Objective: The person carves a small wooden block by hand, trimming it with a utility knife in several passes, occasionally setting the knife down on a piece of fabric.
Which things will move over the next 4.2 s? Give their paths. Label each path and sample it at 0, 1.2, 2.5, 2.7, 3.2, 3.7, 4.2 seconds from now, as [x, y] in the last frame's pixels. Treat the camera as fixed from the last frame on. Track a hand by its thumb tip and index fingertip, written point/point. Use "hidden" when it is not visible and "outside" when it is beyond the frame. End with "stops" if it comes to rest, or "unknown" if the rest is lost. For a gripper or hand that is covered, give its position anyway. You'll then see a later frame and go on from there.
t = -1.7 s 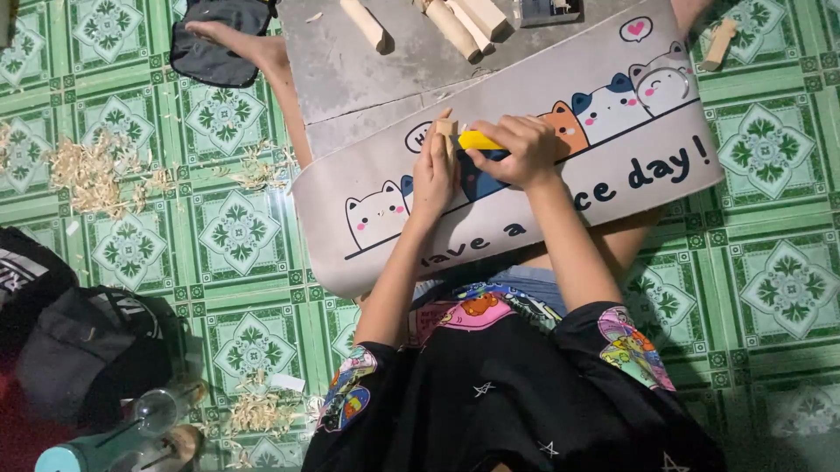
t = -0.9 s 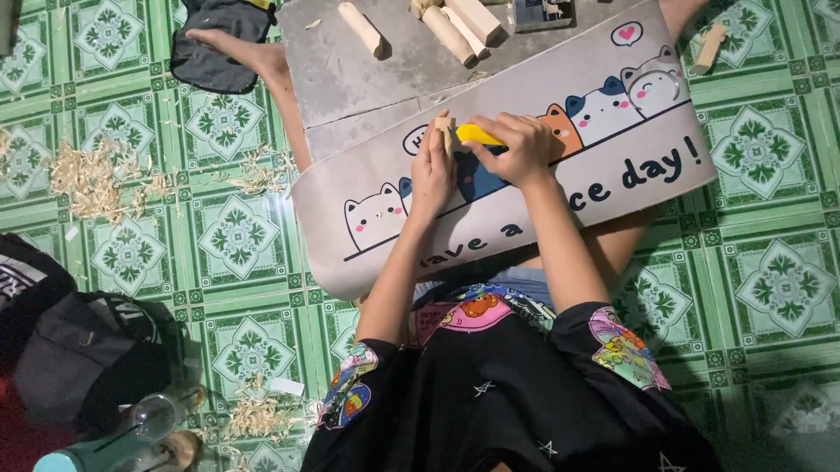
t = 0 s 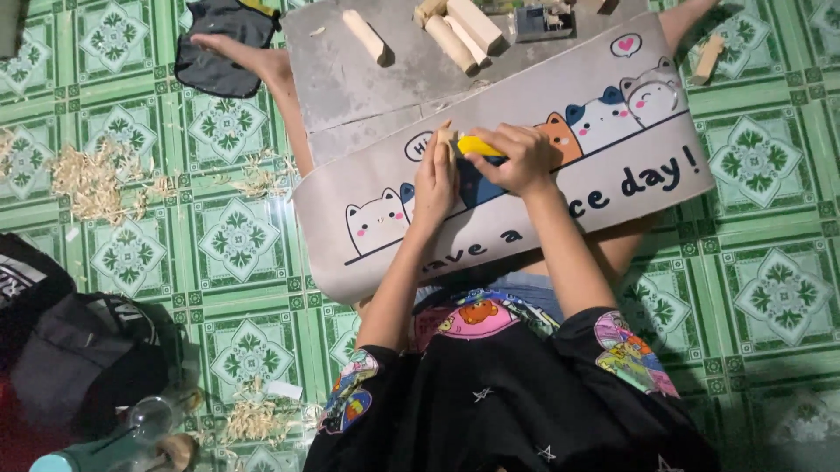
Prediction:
yellow utility knife: [479, 147] [480, 139] [476, 136] [481, 135] [483, 135] [503, 113] [482, 132]
small wooden block: [444, 143] [446, 138] [442, 136] [445, 132] [447, 132] [460, 131] [445, 130]
left hand: [445, 139]/[447, 115] [440, 140]/[445, 121] [470, 133]/[448, 115] [470, 125]/[448, 112] [469, 122]/[450, 110] [484, 133]/[458, 114] [473, 129]/[449, 102]
right hand: [465, 152]/[470, 132] [465, 144]/[471, 124] [470, 142]/[467, 117] [471, 140]/[468, 113] [470, 138]/[470, 113] [489, 111]/[493, 101] [469, 134]/[470, 114]

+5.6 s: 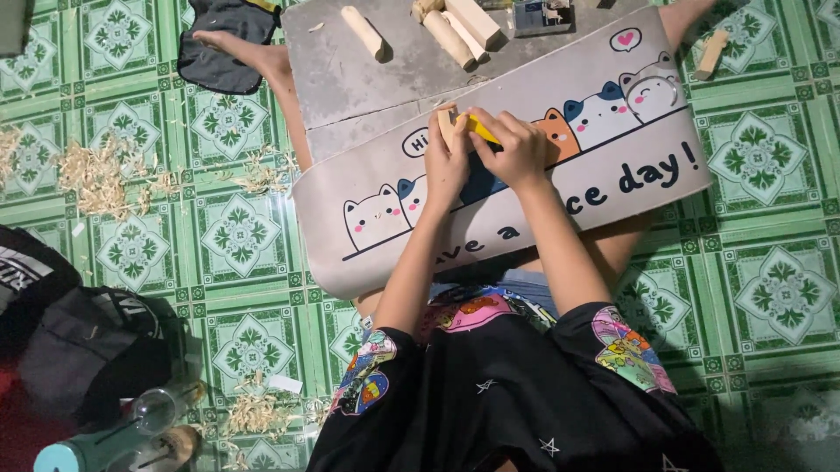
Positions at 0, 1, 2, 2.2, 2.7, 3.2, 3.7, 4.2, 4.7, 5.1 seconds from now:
yellow utility knife: [483, 128] [479, 131] [477, 135] [477, 135] [478, 135] [476, 135] [475, 140] [475, 144] [479, 140] [496, 114]
left hand: [466, 118]/[451, 101] [465, 124]/[453, 103] [467, 133]/[454, 110] [468, 129]/[452, 110] [465, 124]/[449, 107] [465, 130]/[446, 106] [470, 134]/[453, 116] [466, 133]/[453, 113] [467, 127]/[450, 109] [474, 136]/[468, 131]
right hand: [468, 130]/[470, 107] [467, 136]/[467, 113] [467, 141]/[466, 119] [467, 139]/[466, 117] [465, 138]/[468, 113] [466, 143]/[465, 117] [463, 148]/[464, 126] [461, 148]/[466, 131] [466, 141]/[463, 122] [488, 115]/[496, 101]

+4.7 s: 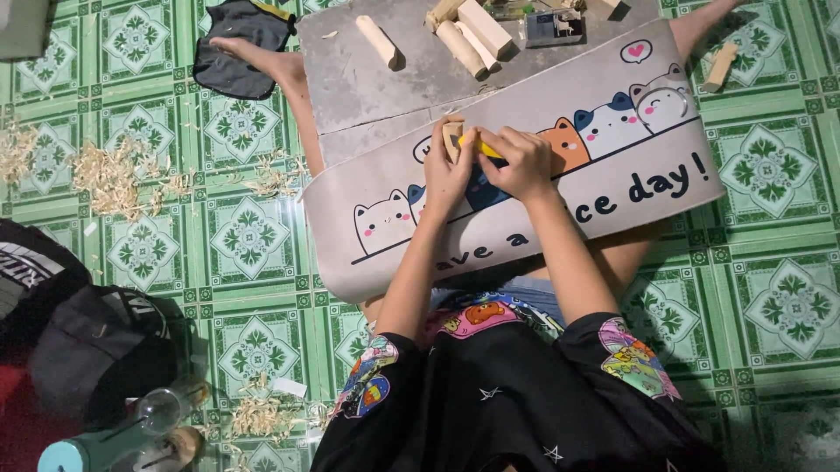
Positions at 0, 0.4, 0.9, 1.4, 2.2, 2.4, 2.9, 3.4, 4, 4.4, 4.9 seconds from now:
yellow utility knife: [487, 147] [504, 122] [487, 147] stops
left hand: [476, 134]/[459, 117] [482, 143]/[477, 138] [478, 137]/[463, 114] [475, 132]/[466, 122] [476, 132]/[462, 119] [475, 130]/[459, 120] [473, 127]/[460, 119] [478, 132]/[458, 110] [478, 125]/[462, 114] stops
right hand: [474, 148]/[471, 129] [496, 122]/[504, 109] [472, 150]/[476, 137] [472, 147]/[475, 129] stops

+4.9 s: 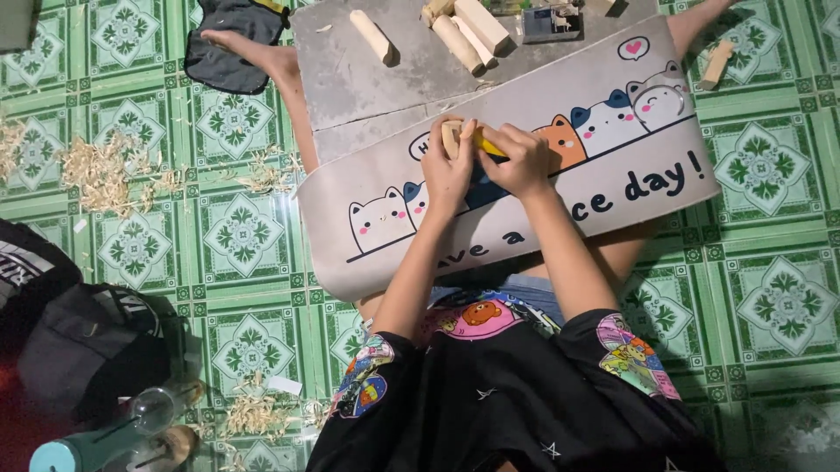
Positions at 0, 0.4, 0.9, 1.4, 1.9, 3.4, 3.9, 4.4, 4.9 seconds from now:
yellow utility knife: [490, 146] [490, 145] [482, 144] [487, 141] [490, 136] [485, 139] [482, 138] [479, 143] [503, 121]
left hand: [474, 125]/[457, 115] [472, 120]/[455, 114] [473, 134]/[458, 134] [470, 121]/[460, 122] [467, 129]/[448, 114] [464, 122]/[451, 111] [461, 121]/[449, 112] [465, 135]/[452, 125] [470, 134]/[442, 116]
right hand: [472, 142]/[475, 128] [474, 142]/[472, 126] [467, 146]/[470, 127] [471, 142]/[472, 123] [471, 140]/[474, 119] [470, 139]/[469, 118] [472, 139]/[469, 120] [465, 146]/[466, 123] [487, 121]/[493, 102]

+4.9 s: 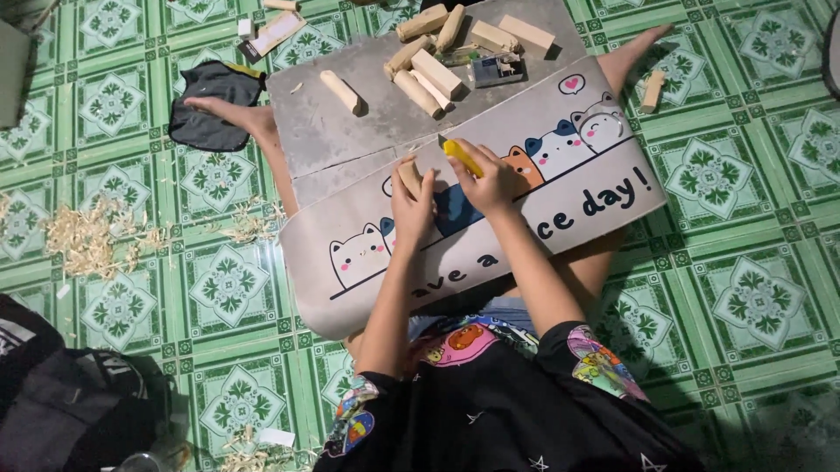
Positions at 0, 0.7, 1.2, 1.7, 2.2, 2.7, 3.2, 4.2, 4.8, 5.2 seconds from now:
yellow utility knife: [462, 156] [447, 175] stops
left hand: [435, 170]/[408, 157] [431, 175]/[422, 152] [440, 178]/[430, 178] [437, 177]/[426, 179] [436, 178]/[426, 174] [433, 175]/[423, 174] [435, 177]/[424, 175] [437, 180]/[425, 172] [444, 180]/[431, 177] [443, 182]/[431, 178]
right hand: [448, 158]/[451, 141] [436, 183]/[434, 164] [434, 186]/[433, 165] [430, 187]/[429, 167] [432, 183]/[430, 164] [433, 186]/[428, 163] [433, 186]/[428, 162] [434, 189]/[431, 178] stops

